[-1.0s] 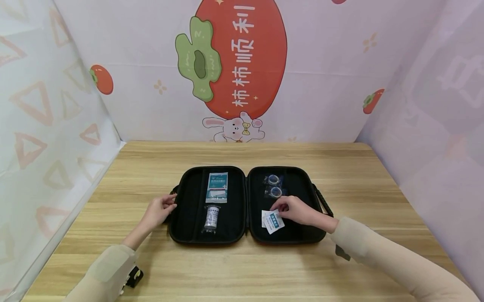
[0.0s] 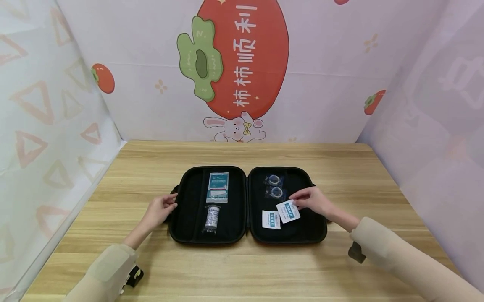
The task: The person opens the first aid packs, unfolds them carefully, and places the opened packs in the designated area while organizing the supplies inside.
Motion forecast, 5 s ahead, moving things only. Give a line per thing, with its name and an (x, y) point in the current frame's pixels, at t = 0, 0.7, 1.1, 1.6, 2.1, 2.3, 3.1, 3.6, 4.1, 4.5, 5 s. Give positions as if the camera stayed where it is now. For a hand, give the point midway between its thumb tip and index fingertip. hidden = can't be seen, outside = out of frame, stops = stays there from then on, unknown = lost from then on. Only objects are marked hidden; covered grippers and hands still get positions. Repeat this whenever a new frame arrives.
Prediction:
white and blue wipe packet: (288, 211) (305, 205) (306, 206) (299, 209) (290, 211) (287, 211) (278, 208) stops
right hand: (293, 203) (310, 196) (312, 197) (305, 202) (297, 205) (295, 205) (288, 203) (289, 200) (297, 198) (295, 197) (287, 203)

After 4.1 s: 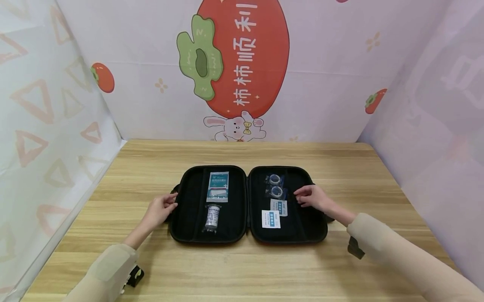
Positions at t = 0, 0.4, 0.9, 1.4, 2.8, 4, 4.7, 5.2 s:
white and blue wipe packet: (271, 219) (271, 219) (271, 219) (271, 219) (271, 221) (276, 216) (293, 211) (304, 210)
right hand: (297, 198) (296, 197) (287, 202) (278, 211) (271, 222) (280, 209) (298, 204) (309, 203)

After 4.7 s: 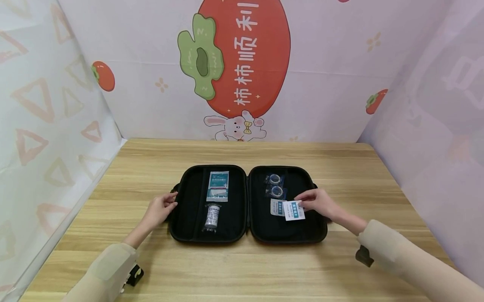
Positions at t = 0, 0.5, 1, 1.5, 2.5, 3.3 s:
white and blue wipe packet: (293, 211) (304, 210) (312, 212) (311, 218) (297, 224) (288, 225)
right hand: (298, 204) (309, 203) (316, 206) (315, 211) (303, 217) (297, 219)

